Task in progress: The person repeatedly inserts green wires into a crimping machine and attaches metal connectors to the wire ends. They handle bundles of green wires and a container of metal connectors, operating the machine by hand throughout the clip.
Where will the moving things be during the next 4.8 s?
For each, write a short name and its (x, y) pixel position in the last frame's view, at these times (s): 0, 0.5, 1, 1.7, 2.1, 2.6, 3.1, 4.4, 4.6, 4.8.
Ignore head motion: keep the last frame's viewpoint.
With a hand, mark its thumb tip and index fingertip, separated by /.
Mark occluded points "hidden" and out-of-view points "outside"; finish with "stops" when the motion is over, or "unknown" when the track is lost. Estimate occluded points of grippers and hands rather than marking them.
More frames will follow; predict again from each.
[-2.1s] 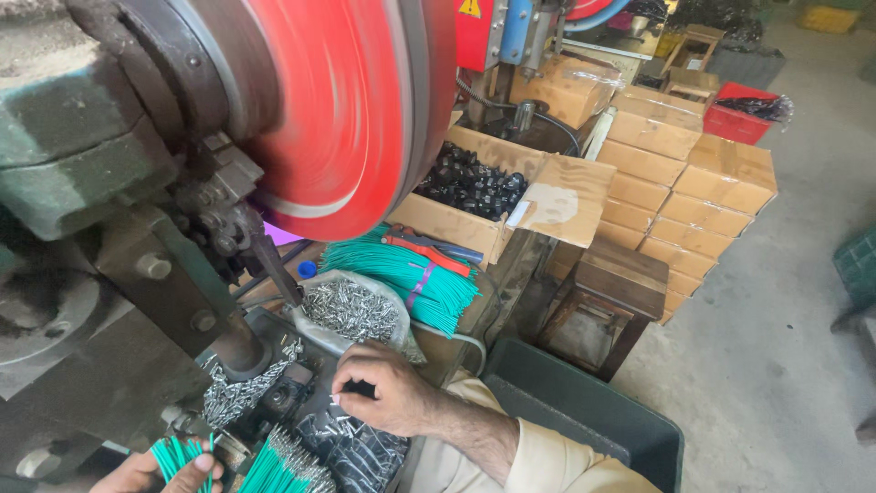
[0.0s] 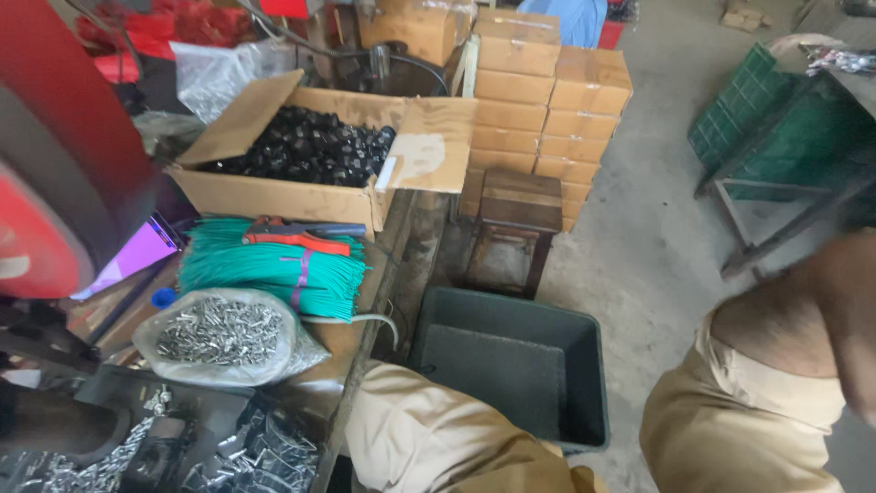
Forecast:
small metal connector: hidden hidden hidden hidden (400, 316) (199, 433) (181, 457) hidden hidden hidden
small metal connector: hidden hidden hidden hidden hidden hidden hidden (259, 408) (237, 394) (216, 409)

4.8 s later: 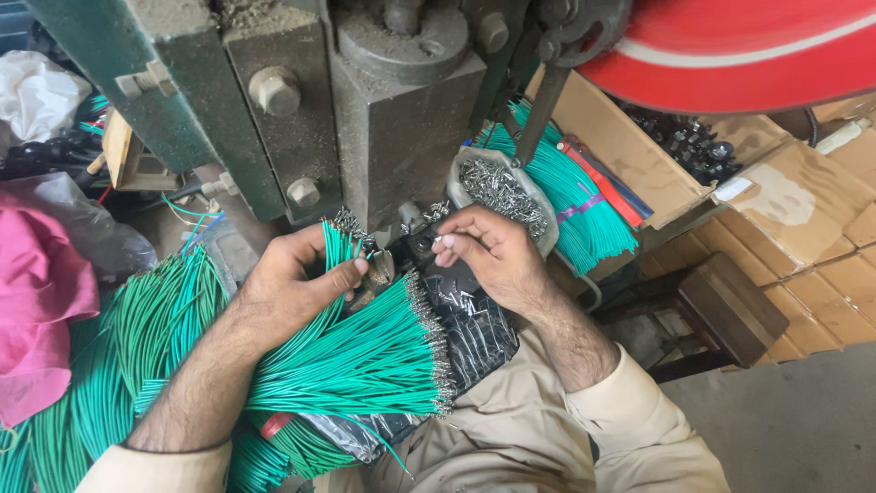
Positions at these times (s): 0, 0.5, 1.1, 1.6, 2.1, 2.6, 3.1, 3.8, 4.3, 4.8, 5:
small metal connector: (438, 240) (394, 249) (392, 253) hidden hidden hidden hidden hidden hidden hidden hidden
small metal connector: hidden hidden hidden (454, 268) (402, 248) hidden hidden hidden hidden hidden hidden
small metal connector: hidden hidden hidden hidden hidden hidden (460, 295) (406, 250) hidden hidden hidden
left hand: (364, 268)/(362, 267) (371, 263)/(372, 263) (374, 270)/(372, 266) (374, 266)/(372, 263) (370, 264)/(374, 262) (367, 268)/(370, 265) (378, 276)/(381, 265) (370, 269)/(378, 260) (366, 264)/(363, 273) (364, 262)/(364, 265) (367, 269)/(366, 266)
right hand: (449, 237)/(439, 233) (409, 248)/(405, 245) (417, 261)/(408, 253) (458, 269)/(463, 263) (415, 247)/(410, 243) (409, 249)/(405, 247) (468, 295)/(464, 284) (418, 248)/(412, 246) (411, 255)/(414, 255) (413, 244)/(415, 235) (405, 249)/(407, 242)

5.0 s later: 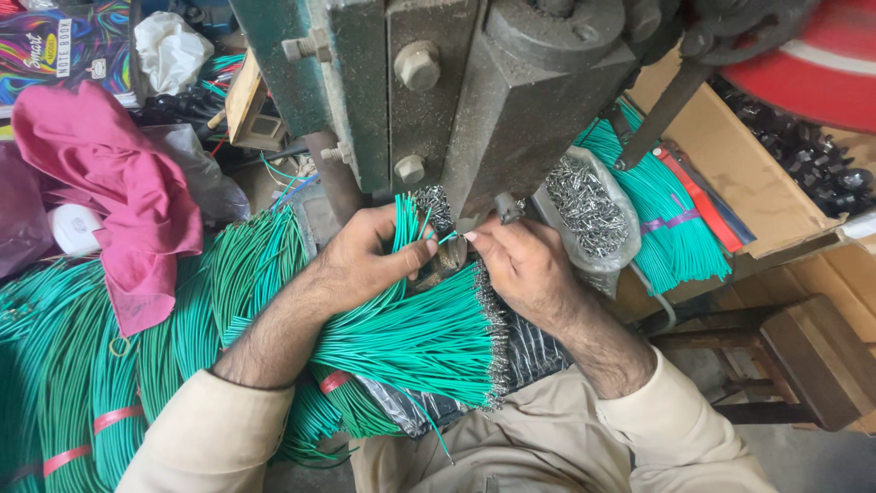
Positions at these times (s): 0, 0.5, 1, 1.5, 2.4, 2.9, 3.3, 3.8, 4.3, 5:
bundle of green wires: (391, 288) (390, 288) (389, 290) (373, 298) (383, 291) (395, 290) (394, 292) (397, 280) (396, 287) (393, 287)
small metal connector: hidden hidden hidden hidden (520, 251) (462, 241) hidden hidden hidden hidden
small metal connector: hidden hidden hidden hidden hidden hidden hidden (522, 277) (475, 238) (461, 240)
left hand: (433, 251)/(432, 247) (434, 250)/(436, 247) (437, 259)/(439, 263) (418, 272)/(418, 277) (430, 252)/(431, 253) (433, 249)/(435, 257) (432, 251)/(430, 261) (434, 248)/(437, 251) stops
right hand: (473, 236)/(476, 230) (472, 244)/(470, 234) (472, 242)/(471, 233) (471, 231)/(471, 206) (527, 258)/(522, 250) (475, 243)/(476, 241) (476, 243)/(475, 242) (528, 283)/(523, 270) (491, 240)/(483, 235) (477, 249)/(472, 242)

